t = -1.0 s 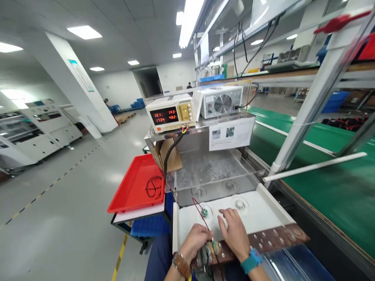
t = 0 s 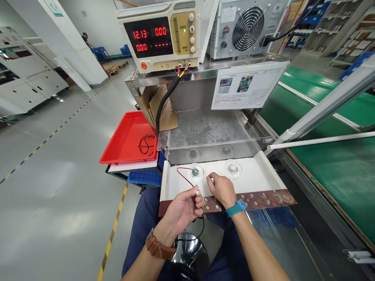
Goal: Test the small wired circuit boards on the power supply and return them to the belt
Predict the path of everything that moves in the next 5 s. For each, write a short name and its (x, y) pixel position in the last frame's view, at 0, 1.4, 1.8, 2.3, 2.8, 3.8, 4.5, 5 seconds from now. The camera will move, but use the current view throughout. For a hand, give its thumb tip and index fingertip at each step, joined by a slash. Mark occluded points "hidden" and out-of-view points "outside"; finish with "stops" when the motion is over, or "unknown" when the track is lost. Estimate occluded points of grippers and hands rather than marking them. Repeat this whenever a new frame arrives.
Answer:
left hand: (200, 187)/(197, 195) (204, 192)/(202, 204) (198, 187)/(195, 195) stops

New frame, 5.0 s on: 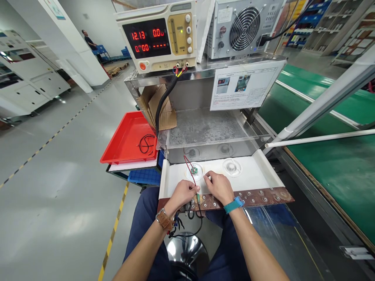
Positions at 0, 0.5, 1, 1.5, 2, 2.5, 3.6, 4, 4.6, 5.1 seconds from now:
left hand: (201, 187)/(194, 195) (202, 186)/(195, 194) (202, 186)/(195, 195) (201, 188)/(195, 195) (201, 188)/(195, 195) (198, 189)/(193, 194) (199, 186)/(195, 192) (199, 182)/(195, 189) (195, 182)/(194, 190) (192, 183)/(191, 188)

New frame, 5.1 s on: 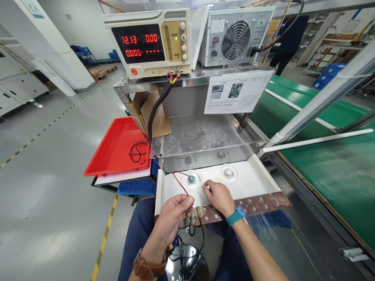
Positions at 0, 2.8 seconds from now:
small round circuit board with red wire: (191, 180) (197, 188)
left hand: (194, 198)/(193, 203) (190, 205)/(188, 205)
right hand: (204, 186)/(205, 187) (220, 212)/(219, 202)

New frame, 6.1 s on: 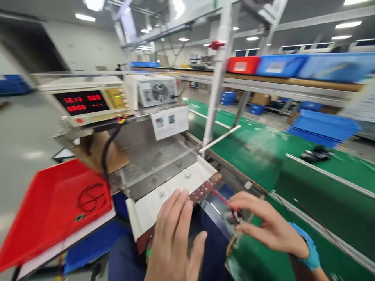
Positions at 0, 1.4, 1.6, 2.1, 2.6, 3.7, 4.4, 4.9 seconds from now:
small round circuit board with red wire: (236, 216) (157, 192) stops
right hand: (237, 222)/(228, 206) (157, 200)/(156, 194) stops

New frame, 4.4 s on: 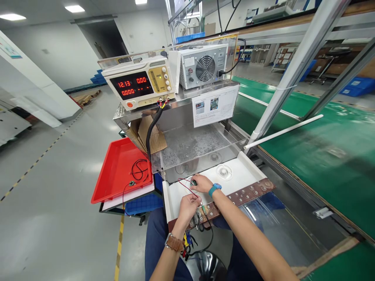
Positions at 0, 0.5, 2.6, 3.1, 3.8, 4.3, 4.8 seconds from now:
small round circuit board with red wire: (194, 183) (194, 182) (321, 156) (364, 166) stops
small round circuit board with red wire: hidden hidden outside outside (301, 227) (188, 185) (189, 185)
right hand: (191, 188)/(191, 182) (191, 188)/(191, 182) (312, 154)/(312, 153) outside (265, 219)/(260, 198) (186, 188)/(191, 181) (190, 189)/(193, 181)

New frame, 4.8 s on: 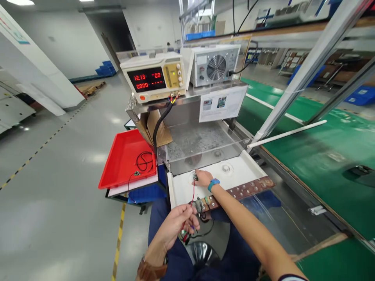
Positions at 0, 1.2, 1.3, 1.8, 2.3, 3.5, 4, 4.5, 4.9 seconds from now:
small round circuit board with red wire: (195, 177) (197, 176) (197, 176) (197, 176) (196, 176) (250, 157) (357, 168) (364, 170) (364, 170)
small round circuit board with red wire: outside outside outside outside outside outside outside outside (262, 204)
left hand: (194, 208)/(195, 215) (208, 190)/(205, 194) (208, 189)/(205, 194) (209, 190)/(205, 194) (209, 190)/(206, 194) (205, 181)/(200, 181) unknown
right hand: (193, 183)/(196, 175) (194, 181)/(196, 175) (194, 181)/(196, 175) (194, 181)/(196, 175) (194, 181)/(196, 175) (246, 155)/(247, 156) (355, 170)/(370, 165) outside (240, 204)/(237, 191)

